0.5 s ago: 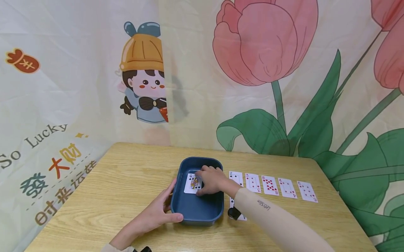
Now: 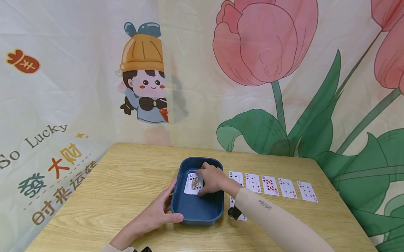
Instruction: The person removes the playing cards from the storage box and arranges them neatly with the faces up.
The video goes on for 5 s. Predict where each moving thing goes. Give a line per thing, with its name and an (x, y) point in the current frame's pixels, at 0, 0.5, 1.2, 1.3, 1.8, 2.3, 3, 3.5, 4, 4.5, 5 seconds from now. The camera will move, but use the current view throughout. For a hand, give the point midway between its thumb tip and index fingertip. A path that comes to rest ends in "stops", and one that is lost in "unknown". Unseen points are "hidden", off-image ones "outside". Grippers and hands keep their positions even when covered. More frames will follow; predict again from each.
queen of spades card: (194, 183) (197, 181) (224, 182) (233, 183) (262, 193) (279, 204) (279, 212) stops
right hand: (186, 181) (187, 179) (214, 181) (222, 182) (250, 192) (266, 203) (266, 210) stops

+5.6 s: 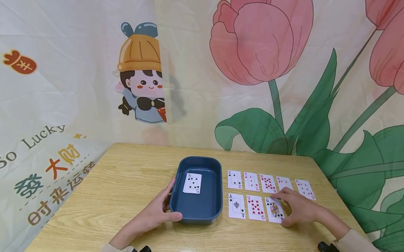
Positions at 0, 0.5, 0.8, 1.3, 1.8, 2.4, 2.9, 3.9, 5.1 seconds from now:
five of spades card: (193, 183) (193, 183) (193, 183) (193, 183) (193, 183) (193, 183) (191, 183) (199, 177) (278, 198)
right hand: (262, 209) (262, 201) (247, 190) (209, 178) (191, 179) (185, 182) (184, 182) (191, 176) (266, 197)

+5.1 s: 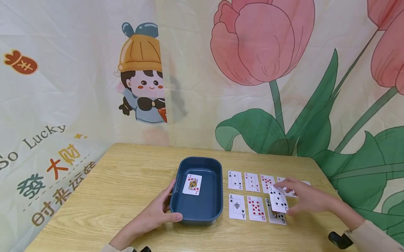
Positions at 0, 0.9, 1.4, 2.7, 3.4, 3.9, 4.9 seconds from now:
five of spades card: (278, 199) (296, 212) stops
right hand: (266, 198) (283, 210) (282, 211) (283, 212) (254, 187) (214, 174) (184, 182)

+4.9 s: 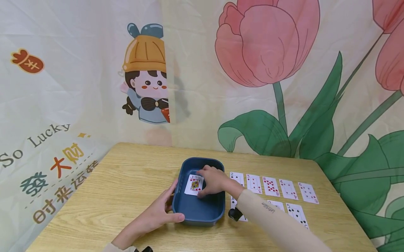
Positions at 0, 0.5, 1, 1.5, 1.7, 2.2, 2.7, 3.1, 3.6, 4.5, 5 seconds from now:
jack of hearts card: (194, 185) (194, 185) (194, 185) (196, 183) (199, 180) (231, 177) (276, 193) (303, 205) (317, 215) (319, 219) (318, 220)
right hand: (186, 182) (185, 184) (185, 183) (187, 181) (189, 178) (221, 177) (263, 192) (288, 202) (304, 212) (305, 217) (305, 218)

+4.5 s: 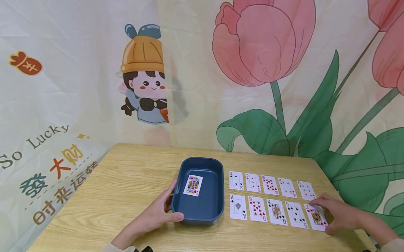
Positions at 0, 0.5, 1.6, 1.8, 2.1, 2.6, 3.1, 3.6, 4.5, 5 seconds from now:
king of hearts card: (193, 185) (193, 185) (193, 185) (193, 185) (193, 185) (193, 185) (193, 185) (192, 185) (192, 186) (201, 179)
right hand: (303, 215) (303, 216) (297, 209) (279, 199) (246, 184) (201, 177) (187, 180) (184, 183) (183, 184) (192, 178)

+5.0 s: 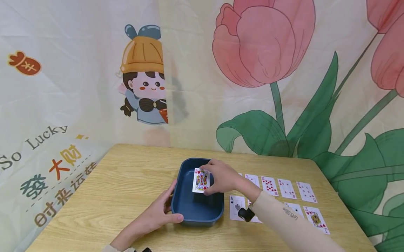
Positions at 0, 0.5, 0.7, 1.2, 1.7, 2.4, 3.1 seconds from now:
king of hearts card: (201, 181) (230, 178) (245, 181) (277, 196) (307, 206) (332, 215) (338, 221)
right hand: (191, 179) (219, 177) (233, 180) (264, 195) (292, 204) (319, 211) (323, 217)

